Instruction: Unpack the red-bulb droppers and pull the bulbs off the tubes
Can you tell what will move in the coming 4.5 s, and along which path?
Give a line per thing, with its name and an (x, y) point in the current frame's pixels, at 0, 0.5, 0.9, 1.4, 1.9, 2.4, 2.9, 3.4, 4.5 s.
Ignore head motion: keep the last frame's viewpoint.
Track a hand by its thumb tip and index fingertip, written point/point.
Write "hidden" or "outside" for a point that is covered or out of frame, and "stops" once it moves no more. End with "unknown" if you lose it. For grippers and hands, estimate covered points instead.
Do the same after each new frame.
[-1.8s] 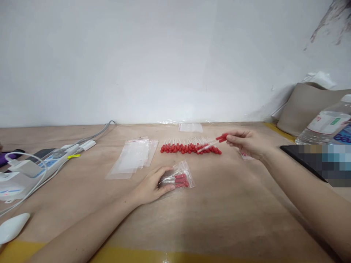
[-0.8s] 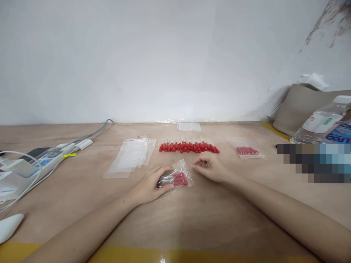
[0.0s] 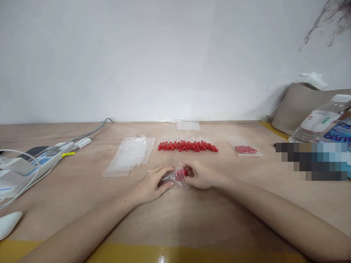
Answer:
clear zip bag: (174, 177) (175, 176) (175, 175) (175, 176) (175, 176) (175, 176) (175, 179) hidden (170, 169)
bunch of red-bulb droppers: (180, 173) (182, 169) (197, 154) (180, 138) hidden hidden hidden hidden hidden
red-bulb dropper: hidden hidden (176, 179) (176, 179) (176, 179) (181, 173) (213, 134) (212, 142) hidden
right hand: (186, 180)/(182, 176) (185, 172)/(183, 170) (205, 150)/(203, 149) (180, 138)/(175, 138) (191, 155)/(192, 156) (188, 173)/(187, 173) (216, 136)/(217, 135) (211, 143)/(208, 143) (233, 145)/(236, 149)

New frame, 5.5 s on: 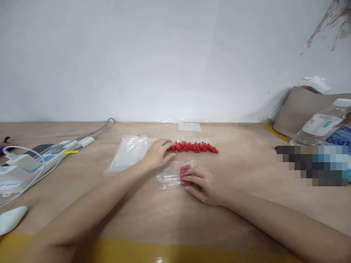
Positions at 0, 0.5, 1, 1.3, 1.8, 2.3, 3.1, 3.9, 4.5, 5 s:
left hand: (174, 154)/(176, 145) (176, 145)/(177, 143) (181, 184)/(188, 168) (181, 189)/(185, 170) (191, 176)/(194, 174) (190, 173)/(189, 175) (185, 172)/(188, 176) (178, 164)/(185, 167) (176, 186)/(181, 166) (180, 184)/(183, 165)
right hand: (189, 190)/(183, 182) (190, 189)/(184, 183) (198, 171)/(202, 174) (191, 176)/(191, 179) (188, 177)/(194, 181) (189, 175)/(196, 182) (194, 175)/(191, 180) (193, 178)/(189, 179) (184, 180)/(183, 175) (190, 174)/(189, 169)

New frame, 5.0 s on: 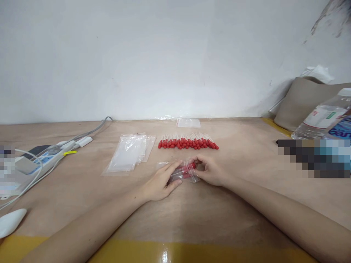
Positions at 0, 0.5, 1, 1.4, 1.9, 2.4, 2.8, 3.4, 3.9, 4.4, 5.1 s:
bunch of red-bulb droppers: (185, 169) (224, 126) (215, 140) (215, 143) (215, 144) (215, 144) (215, 144) (215, 144) (215, 144) hidden hidden
bunch of red-bulb droppers: hidden (182, 172) (182, 172) (182, 172) (182, 172) (183, 174) (187, 173) (195, 163) (228, 126) (217, 133) (218, 141)
left hand: (180, 182)/(183, 162) (180, 181)/(184, 163) (180, 182)/(185, 163) (180, 182)/(185, 163) (177, 175)/(183, 163) (178, 179)/(183, 163) stops
right hand: (190, 171)/(189, 166) (230, 127)/(233, 123) (217, 144)/(218, 142) (217, 143)/(216, 144) (194, 169)/(193, 168) (191, 180)/(190, 170) (195, 177)/(192, 172) (203, 167)/(199, 161) (233, 126)/(234, 122) (219, 139)/(215, 135) (222, 136)/(216, 137)

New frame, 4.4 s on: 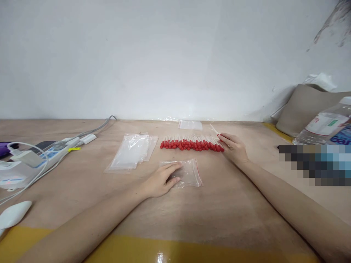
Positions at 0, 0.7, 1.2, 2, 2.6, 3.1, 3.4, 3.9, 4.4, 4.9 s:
clear zip bag: (183, 173) (183, 174) (182, 174) (143, 142) (132, 152) (126, 155) stops
bunch of red-bulb droppers: (219, 135) (220, 143) hidden hidden hidden hidden hidden hidden hidden hidden
red dropper bulb: hidden hidden hidden hidden hidden hidden (198, 139) (188, 163) (187, 167) (188, 169)
clear dropper tube: hidden hidden hidden hidden hidden hidden (192, 134) (178, 164) (180, 167) (181, 168)
left hand: (179, 179)/(185, 165) (179, 180)/(185, 167) (181, 179)/(185, 166) (134, 140)/(132, 137) (144, 147)/(143, 142) (182, 169)/(183, 162) (181, 171)/(184, 161) (180, 165)/(181, 163) (182, 166)/(183, 166) (181, 169)/(182, 169)
right hand: (220, 142)/(217, 138) (224, 139)/(218, 140) (198, 185)/(188, 170) (201, 172)/(191, 163) (199, 173)/(192, 166) (197, 144)/(200, 144) (200, 140)/(198, 141) (194, 164)/(189, 163) (186, 167)/(184, 165) (189, 168)/(186, 168)

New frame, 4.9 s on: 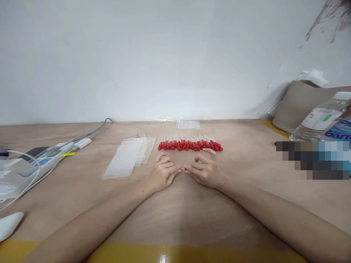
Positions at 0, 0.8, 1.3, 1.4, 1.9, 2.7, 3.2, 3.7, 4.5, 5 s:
red dropper bulb: (187, 170) (201, 153) (212, 153) (212, 152) (212, 154) hidden hidden (211, 154) stops
clear dropper tube: (180, 169) (175, 158) (182, 154) (183, 153) hidden hidden hidden hidden hidden hidden
red dropper bulb: hidden hidden hidden hidden hidden (174, 143) (185, 170) (186, 172) (182, 176) (183, 174)
clear dropper tube: hidden hidden hidden hidden hidden hidden (195, 168) (191, 172) stops
left hand: (180, 170)/(182, 170) (170, 164)/(177, 157) (185, 160)/(188, 162) (188, 160)/(189, 163) (196, 166)/(194, 159) (178, 143)/(178, 143) (179, 170)/(185, 169) (187, 172)/(187, 172) (184, 175)/(183, 183) (184, 174)/(185, 178)
right hand: (188, 169)/(185, 169) (202, 156)/(196, 153) (210, 155)/(212, 156) (209, 155)/(211, 155) (208, 157)/(210, 153) (211, 154)/(209, 151) (196, 170)/(192, 165) (192, 171)/(193, 174) (196, 180)/(192, 180) (194, 175)/(194, 175)

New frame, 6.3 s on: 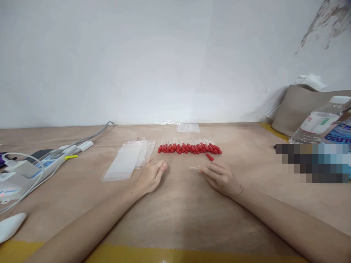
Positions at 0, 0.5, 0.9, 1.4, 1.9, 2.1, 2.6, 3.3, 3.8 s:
red dropper bulb: (165, 165) (154, 151) (153, 152) (153, 153) stops
clear dropper tube: (195, 169) (187, 158) (186, 162) (187, 159) hidden hidden hidden hidden hidden
red-bulb dropper: hidden hidden hidden (165, 148) (179, 162) (182, 169) (185, 170) (185, 173) (183, 177)
left hand: (167, 164)/(167, 172) (154, 152)/(154, 152) (156, 151)/(154, 149) (167, 147)/(169, 148) (169, 168)/(171, 161) (171, 172)/(176, 167) (184, 172)/(188, 166) (184, 173)/(182, 173) (182, 178)/(180, 179)
right hand: (203, 173)/(197, 170) (192, 159)/(189, 160) (186, 167)/(188, 163) (190, 164)/(189, 162) (192, 169)/(192, 152) (190, 173)/(184, 162) (190, 172)/(183, 169) (191, 174)/(185, 174) (190, 180)/(186, 177)

